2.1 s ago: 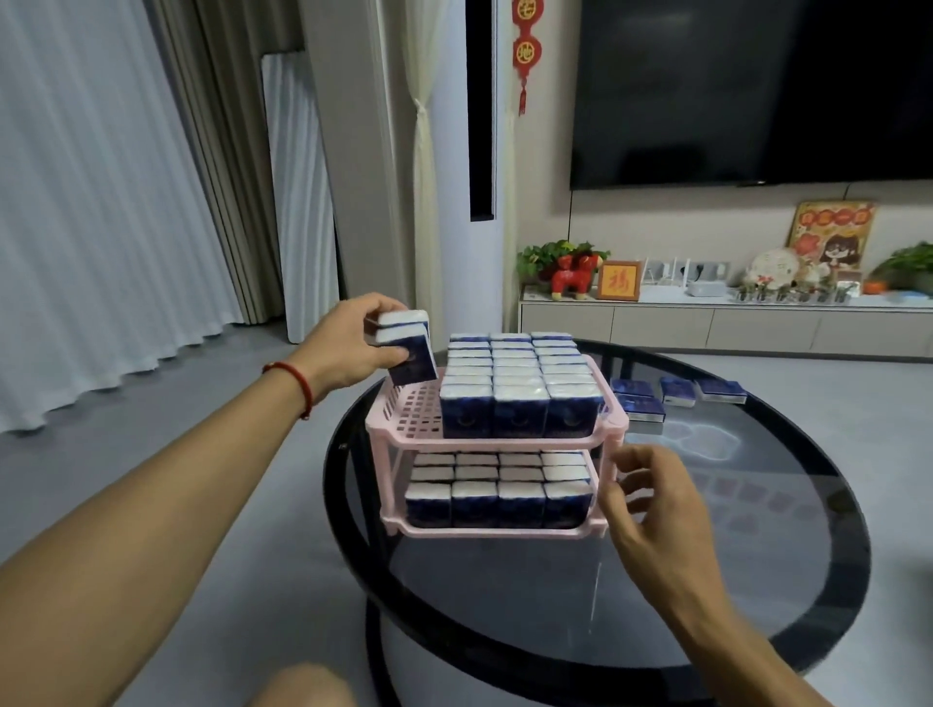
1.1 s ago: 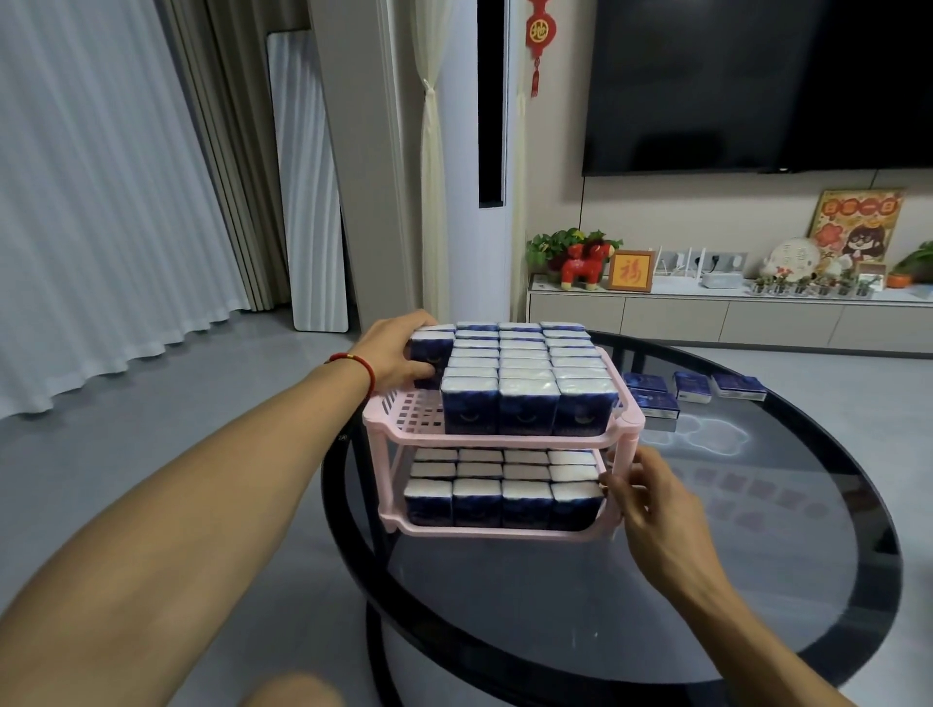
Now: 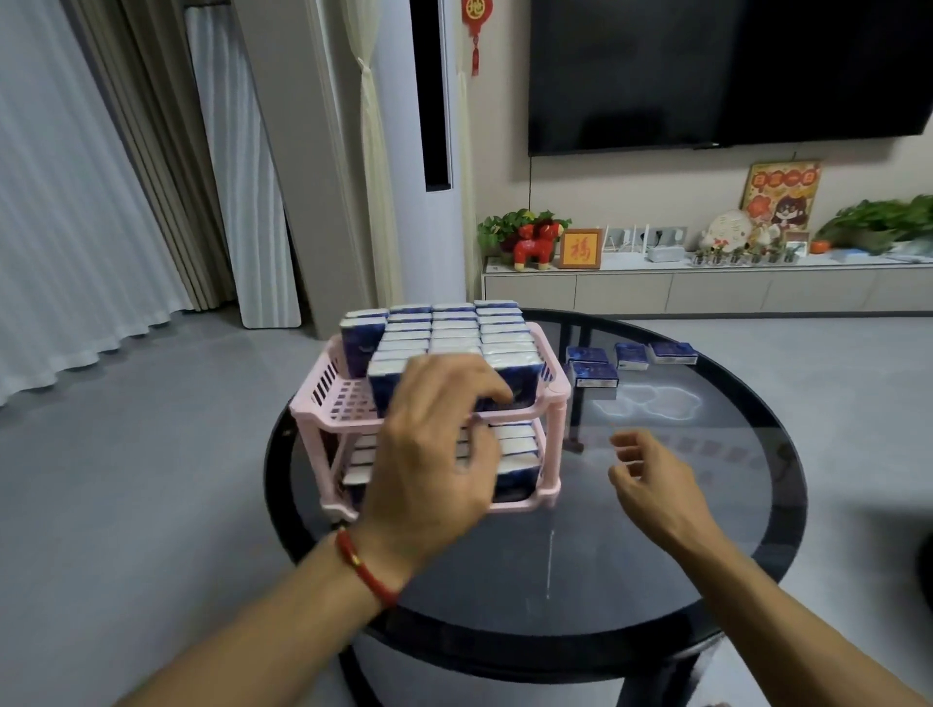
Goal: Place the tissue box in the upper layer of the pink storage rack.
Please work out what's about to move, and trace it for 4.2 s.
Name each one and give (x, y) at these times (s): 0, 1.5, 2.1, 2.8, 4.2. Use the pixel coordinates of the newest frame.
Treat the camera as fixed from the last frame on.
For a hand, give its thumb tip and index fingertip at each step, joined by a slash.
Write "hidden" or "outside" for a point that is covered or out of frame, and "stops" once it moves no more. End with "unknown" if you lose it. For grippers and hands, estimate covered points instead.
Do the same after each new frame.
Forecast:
blue and white tissue pack: (595, 375) (602, 522) (575, 532) (554, 527) (340, 364)
blue and white tissue pack: hidden hidden hidden (593, 543) (326, 385)
left hand: (468, 419)/(496, 398) (597, 507)/(598, 483) (576, 521)/(568, 489) (564, 577)/(572, 499) (312, 404)/(322, 339)
right hand: (613, 467)/(612, 442) (612, 466)/(600, 452) (577, 428)/(562, 389) (561, 561)/(598, 522) (536, 489)/(511, 499)

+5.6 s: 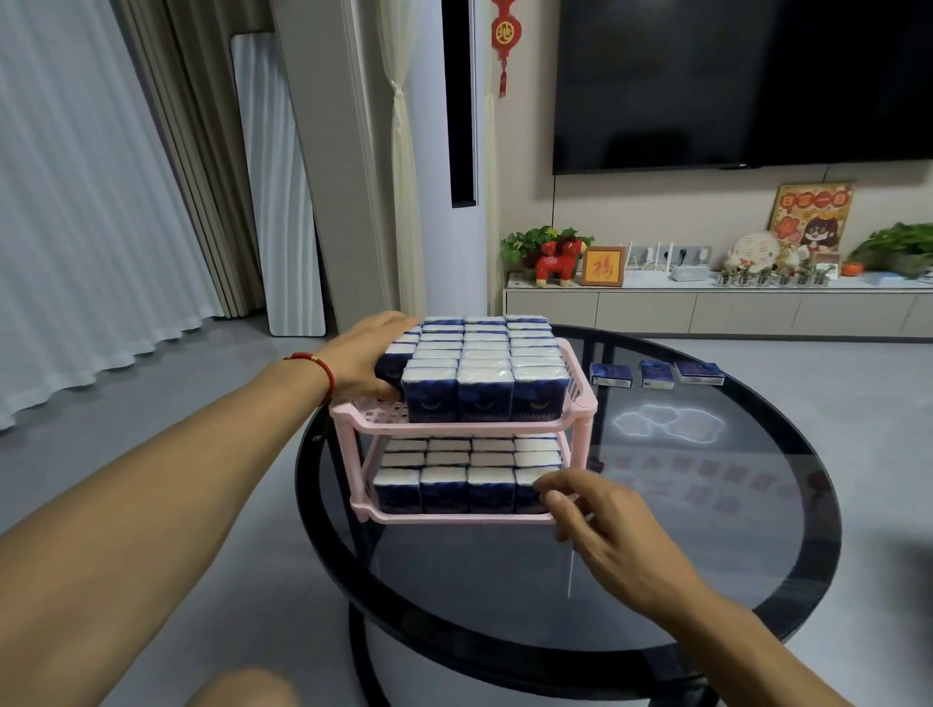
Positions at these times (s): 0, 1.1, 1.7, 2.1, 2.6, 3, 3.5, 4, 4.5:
blue and white tissue pack: (611, 375) (611, 375) (612, 380) (652, 458) (647, 459) (656, 485) (609, 539) (519, 529) (487, 536)
blue and white tissue pack: (656, 375) (656, 375) (656, 375) (656, 375) (653, 371) (683, 446) (659, 546) (542, 556) (495, 571)
left hand: (408, 394)/(428, 319) (661, 557)/(680, 527) (655, 491)/(640, 456) (663, 498)/(647, 440) (658, 484)/(656, 456) (658, 505)/(640, 452) (649, 592)/(631, 517) (539, 570)/(537, 507) (493, 585)/(502, 511)
right hand: (552, 493)/(536, 492) (667, 493)/(669, 463) (619, 396)/(614, 373) (677, 449)/(661, 458) (649, 395)/(648, 369) (676, 454)/(688, 456) (628, 574)/(636, 500) (510, 601)/(528, 496) (506, 580)/(508, 502)

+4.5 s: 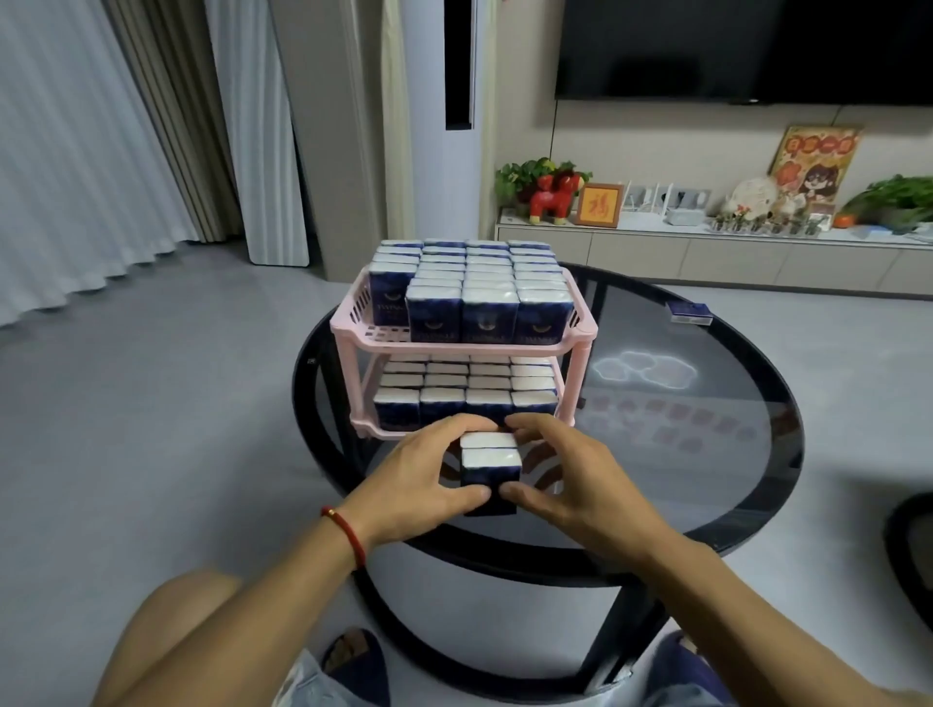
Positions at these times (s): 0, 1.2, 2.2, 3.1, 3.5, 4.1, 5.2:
blue and white tissue pack: (487, 445) (389, 274) stops
blue and white tissue pack: (491, 477) (382, 305) (388, 294) stops
blue and white tissue pack: (690, 312) (690, 312) (690, 312) (677, 316) (677, 417) (485, 425) (386, 310)
left hand: (490, 488)/(500, 425) (384, 314)/(403, 253) (594, 462)/(615, 442) (649, 447)/(646, 426) (634, 442)/(636, 423) (481, 423)/(498, 377) (411, 331)/(413, 278)
right hand: (502, 485)/(505, 417) (533, 424)/(524, 397) (647, 414)/(652, 390) (661, 330)/(674, 316) (660, 438)/(666, 430) (516, 502)/(509, 406) (503, 355)/(509, 272)

